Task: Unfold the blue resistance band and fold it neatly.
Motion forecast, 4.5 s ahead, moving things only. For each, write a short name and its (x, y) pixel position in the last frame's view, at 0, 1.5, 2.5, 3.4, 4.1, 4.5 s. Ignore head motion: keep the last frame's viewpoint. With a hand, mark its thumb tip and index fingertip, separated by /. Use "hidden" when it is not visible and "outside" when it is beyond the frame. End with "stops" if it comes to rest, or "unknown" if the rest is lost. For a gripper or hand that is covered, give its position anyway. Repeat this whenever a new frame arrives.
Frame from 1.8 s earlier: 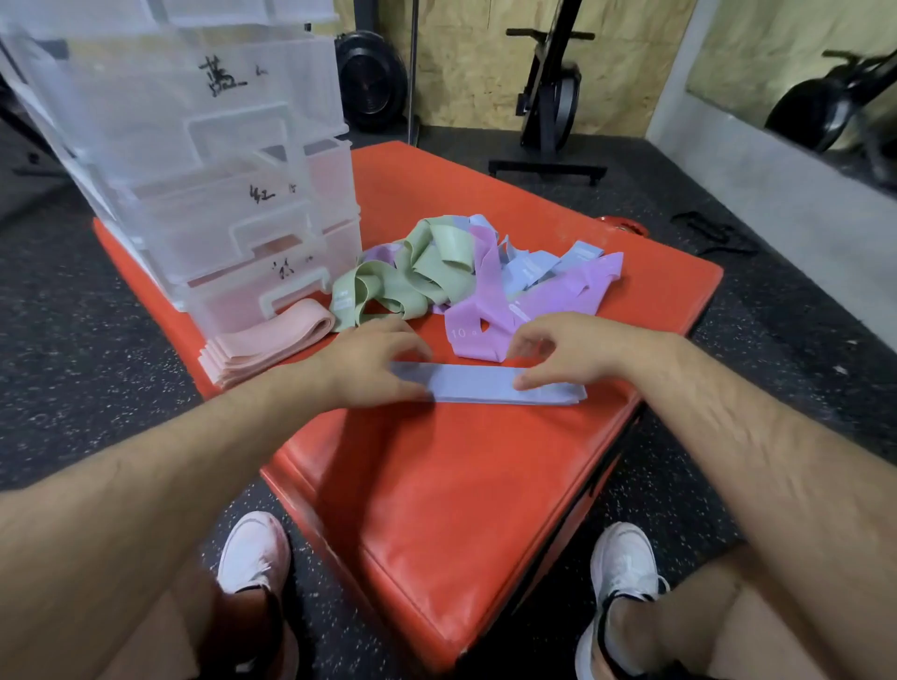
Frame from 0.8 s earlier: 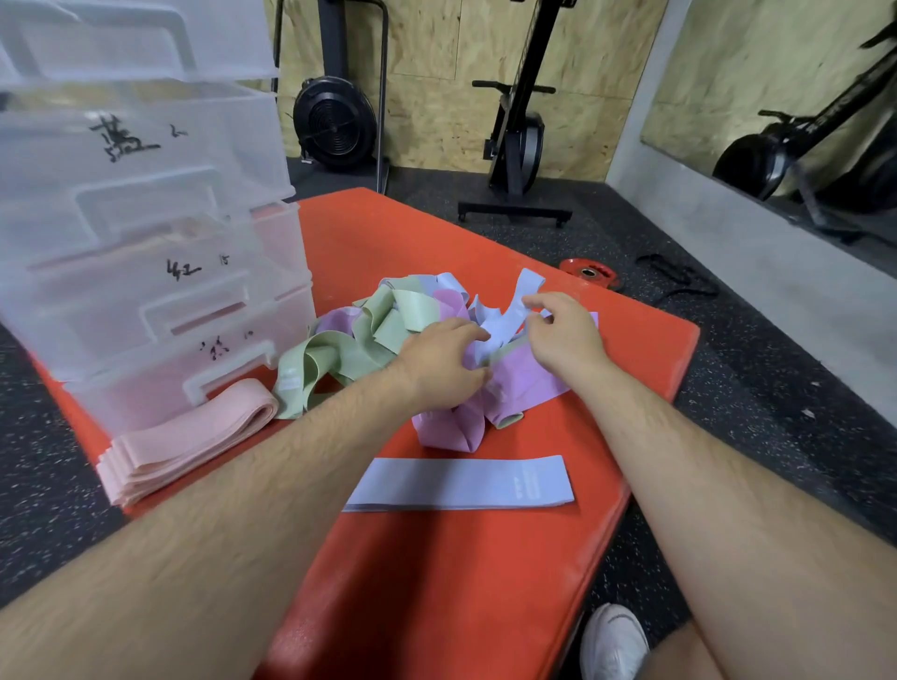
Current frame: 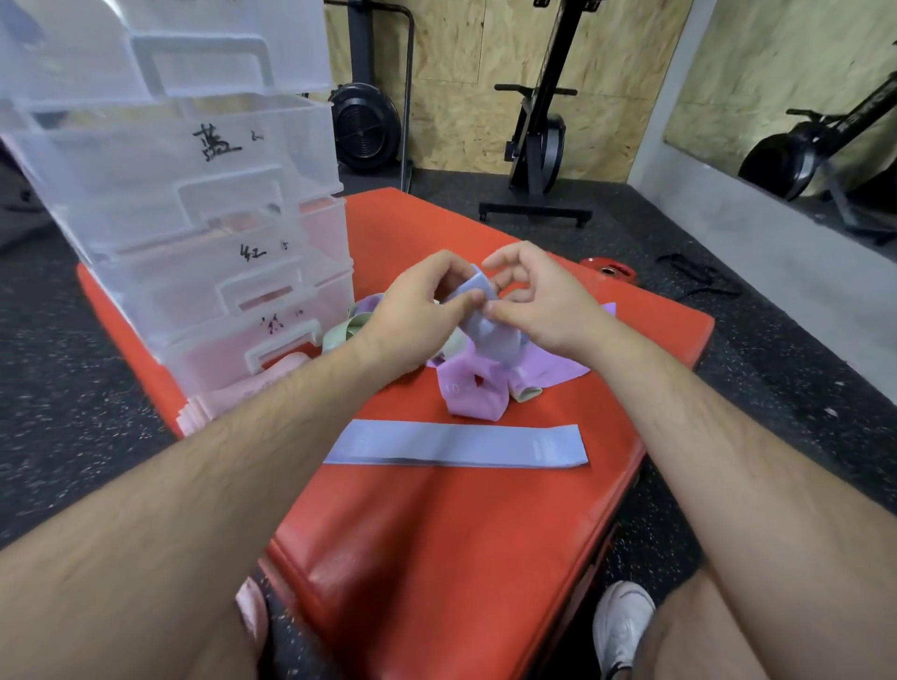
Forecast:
blue resistance band: (488, 320) (448, 443) stops
blue resistance band: (561, 314) (561, 314) (546, 323) (527, 268) (476, 361) (448, 360)
purple resistance band: (472, 381) (472, 381) (472, 381) (484, 362) (472, 394) (472, 394)
left hand: (477, 293)/(475, 288) (328, 429)/(335, 421) (479, 400)/(477, 369) (505, 354)/(497, 321) (453, 305)/(446, 311) (423, 320)/(410, 325)
right hand: (485, 309)/(486, 274) (540, 445)/(530, 419) (527, 353)/(515, 348) (534, 260)/(535, 259) (469, 341)/(479, 325) (413, 352)/(433, 330)

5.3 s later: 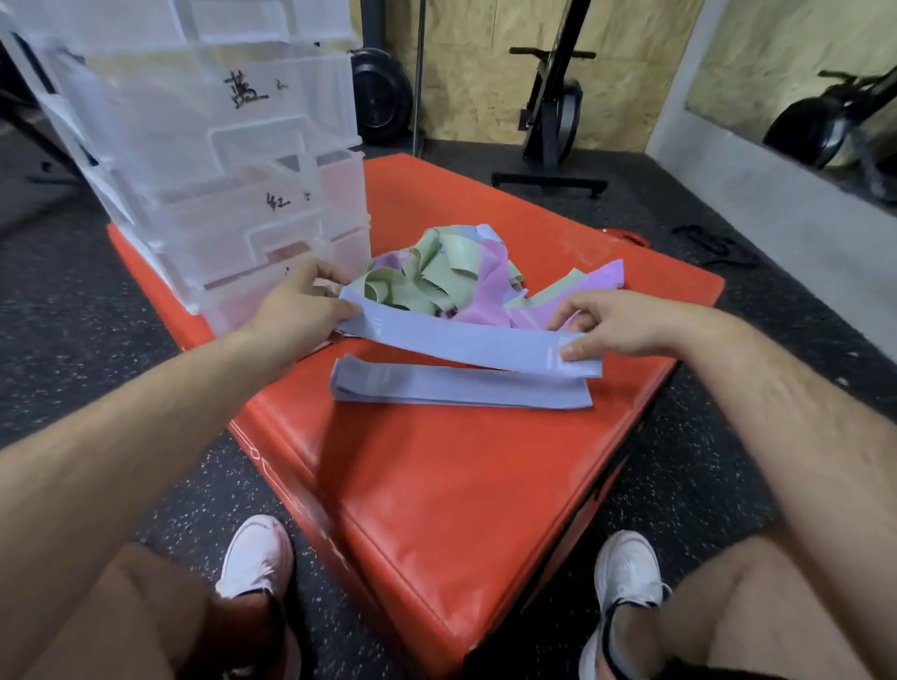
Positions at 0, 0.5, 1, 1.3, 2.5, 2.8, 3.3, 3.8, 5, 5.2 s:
blue resistance band: (469, 342) (462, 382) (463, 384) (468, 384) (467, 383) (467, 383) (467, 383) (467, 383) hidden hidden
blue resistance band: hidden hidden hidden hidden (513, 210) (535, 228) (481, 273) (457, 260) (463, 385) (469, 385)
purple resistance band: (488, 287) (488, 287) (488, 287) (488, 287) (489, 301) (460, 320) stops
left hand: (353, 311)/(349, 288) (350, 369)/(354, 358) (397, 403)/(412, 369) (419, 396)/(421, 363) (489, 272)/(501, 253) (509, 221)/(503, 199) (457, 241)/(465, 233) (401, 212)/(413, 207) (409, 386)/(404, 363) (419, 410)/(426, 366)
right hand: (563, 357)/(555, 334) (561, 383)/(554, 368) (549, 419)/(534, 380) (534, 397)/(533, 366) (564, 187)/(547, 166) (564, 190)/(540, 171) (479, 240)/(473, 221) (496, 292)/(512, 291) (538, 409)/(529, 362) (537, 421)/(521, 375)

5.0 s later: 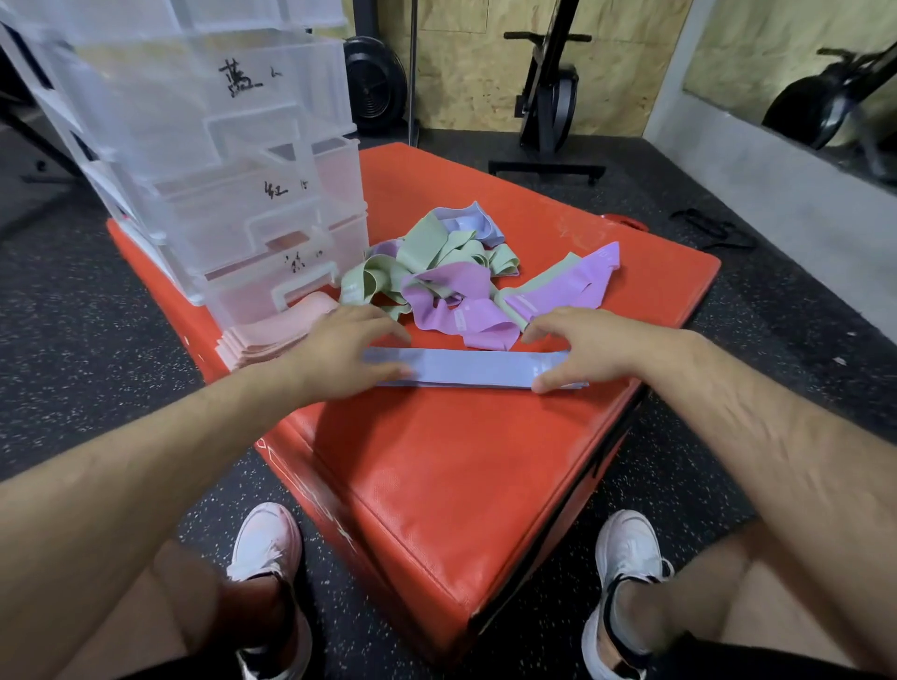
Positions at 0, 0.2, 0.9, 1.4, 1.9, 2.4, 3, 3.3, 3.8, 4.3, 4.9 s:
blue resistance band: (468, 222) (468, 222) (468, 222) (489, 222) (511, 170) (516, 194) (471, 260) (464, 263) (445, 258) (467, 353) (462, 362)
left hand: (409, 367)/(404, 347) (420, 390)/(426, 349) (468, 305)/(461, 273) (486, 221)/(487, 207) (500, 126)/(508, 124) (517, 92)/(535, 83) (434, 147)/(431, 182) (433, 175)/(432, 184) (366, 201)/(360, 211) (360, 335)/(350, 333) (348, 344)/(345, 325)
right hand: (536, 387)/(526, 343) (536, 399)/(519, 356) (501, 296)/(488, 272) (527, 250)/(505, 225) (558, 204)/(544, 173) (548, 139)/(544, 116) (474, 200)/(494, 228) (466, 204)/(472, 229) (492, 298)/(488, 276) (572, 345)/(569, 337) (551, 354)/(550, 342)

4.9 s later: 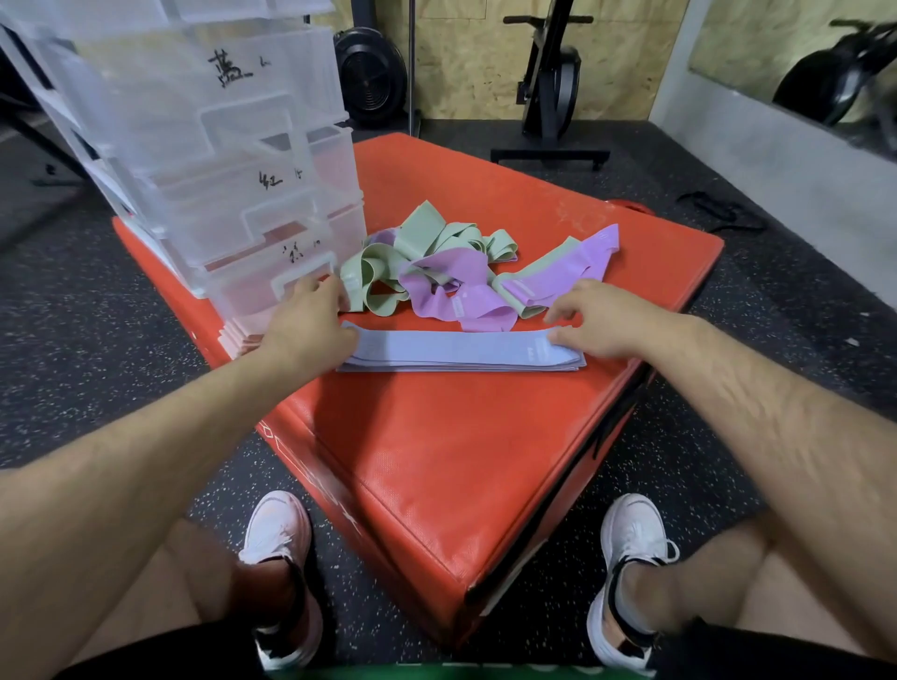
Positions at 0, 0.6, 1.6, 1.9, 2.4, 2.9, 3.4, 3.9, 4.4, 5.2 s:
stack of blue resistance bands: (460, 360) (474, 353) (478, 350) (526, 357) (497, 357) (454, 355) (458, 353) (448, 342) (366, 285) (336, 242)
tangle of green resistance bands: (416, 245) (416, 245) (416, 245) (416, 245) (416, 245) (416, 245) (416, 245) (416, 245) (415, 209) (418, 225)
left hand: (347, 332)/(343, 312) (410, 377)/(425, 338) (471, 381)/(482, 353) (514, 388)/(531, 357) (443, 371)/(448, 354) (412, 312)/(424, 313) (426, 350)/(422, 337) (446, 344)/(443, 295) (384, 264)/(385, 257) (351, 217)/(345, 213)
right hand: (548, 337)/(547, 325) (541, 374)/(530, 324) (551, 338)/(556, 331) (608, 319)/(613, 317) (531, 304)/(538, 302) (413, 326)/(434, 323) (489, 301)/(495, 306) (467, 329)/(474, 322) (430, 227)/(420, 238) (467, 202)/(448, 195)

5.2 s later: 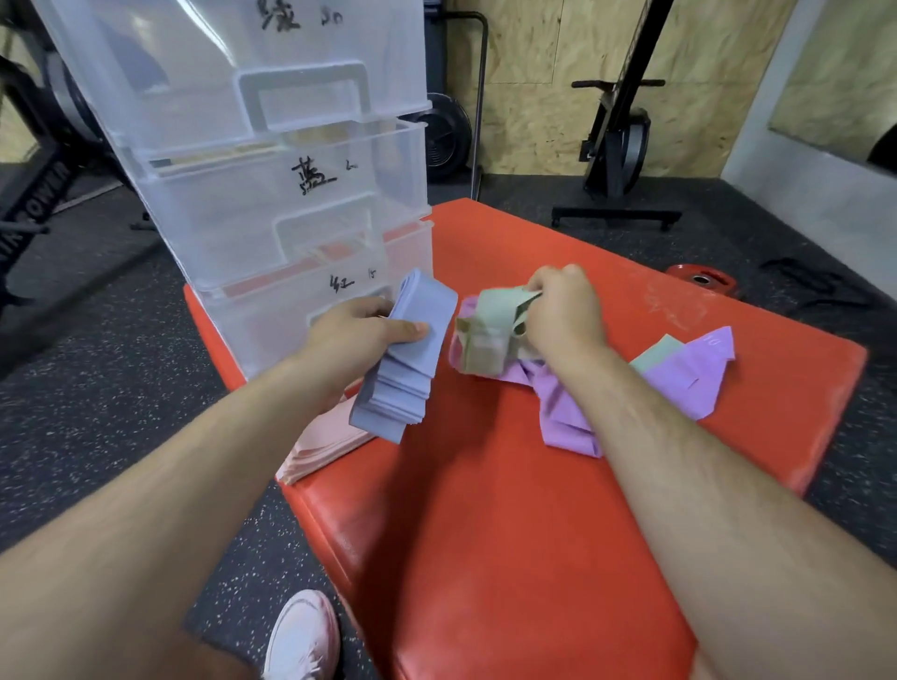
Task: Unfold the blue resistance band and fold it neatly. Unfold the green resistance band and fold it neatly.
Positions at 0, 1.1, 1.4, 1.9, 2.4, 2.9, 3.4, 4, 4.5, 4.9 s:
stack of blue resistance bands: (406, 353) (438, 351) (450, 333) (448, 340) (459, 333) (470, 426) stops
green resistance band: hidden hidden hidden hidden hidden (538, 376) (594, 274) (582, 415) (546, 446) (557, 436)
tangle of green resistance bands: (498, 329) (663, 364) stops
purple resistance band: (554, 400) (646, 442) stops
purple resistance band: (465, 329) (506, 307) stops
left hand: (426, 329)/(419, 321) (448, 330)/(444, 329) (451, 340)/(454, 318) (445, 351)/(447, 322) (450, 368)/(442, 368) (528, 362)/(532, 336) (557, 274)/(562, 248) (606, 325)/(560, 280) (546, 367)/(552, 327) (500, 358)/(508, 316)
right hand: (556, 304)/(532, 291) (447, 340)/(438, 342) (469, 327)/(472, 306) (468, 336)/(471, 321) (459, 368)/(456, 359) (571, 372)/(540, 370) (639, 276)/(612, 239) (616, 328)/(607, 347) (548, 387)/(554, 338) (523, 390)/(532, 392)

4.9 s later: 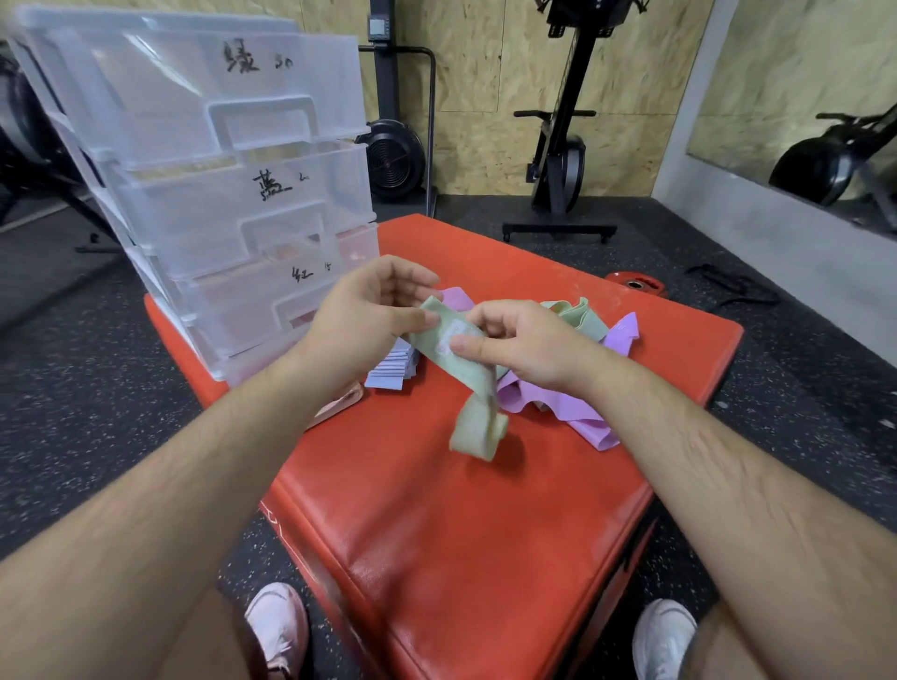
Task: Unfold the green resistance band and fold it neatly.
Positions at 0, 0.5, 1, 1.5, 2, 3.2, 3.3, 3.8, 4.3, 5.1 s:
green resistance band: (471, 376) (471, 403) (465, 461) stops
green resistance band: hidden (473, 346) (473, 346) (473, 346) (477, 348) (525, 351) (526, 348) (487, 367) (475, 428) (473, 459)
left hand: (429, 325)/(432, 289) (354, 373)/(360, 348) (355, 449)/(362, 433) (365, 447)/(368, 447) (457, 362)/(458, 353) (461, 271)/(453, 263) (458, 271)/(452, 268) (412, 330)/(405, 324) (370, 419)/(356, 414) (393, 487)/(404, 450)
right hand: (446, 344)/(455, 351) (540, 428)/(555, 420) (587, 467)/(572, 453) (573, 445)/(561, 449) (501, 363)/(487, 357) (493, 312)/(511, 287) (495, 314)/(507, 288) (515, 397)/(512, 378) (592, 436)/(582, 426) (565, 489)/(545, 454)

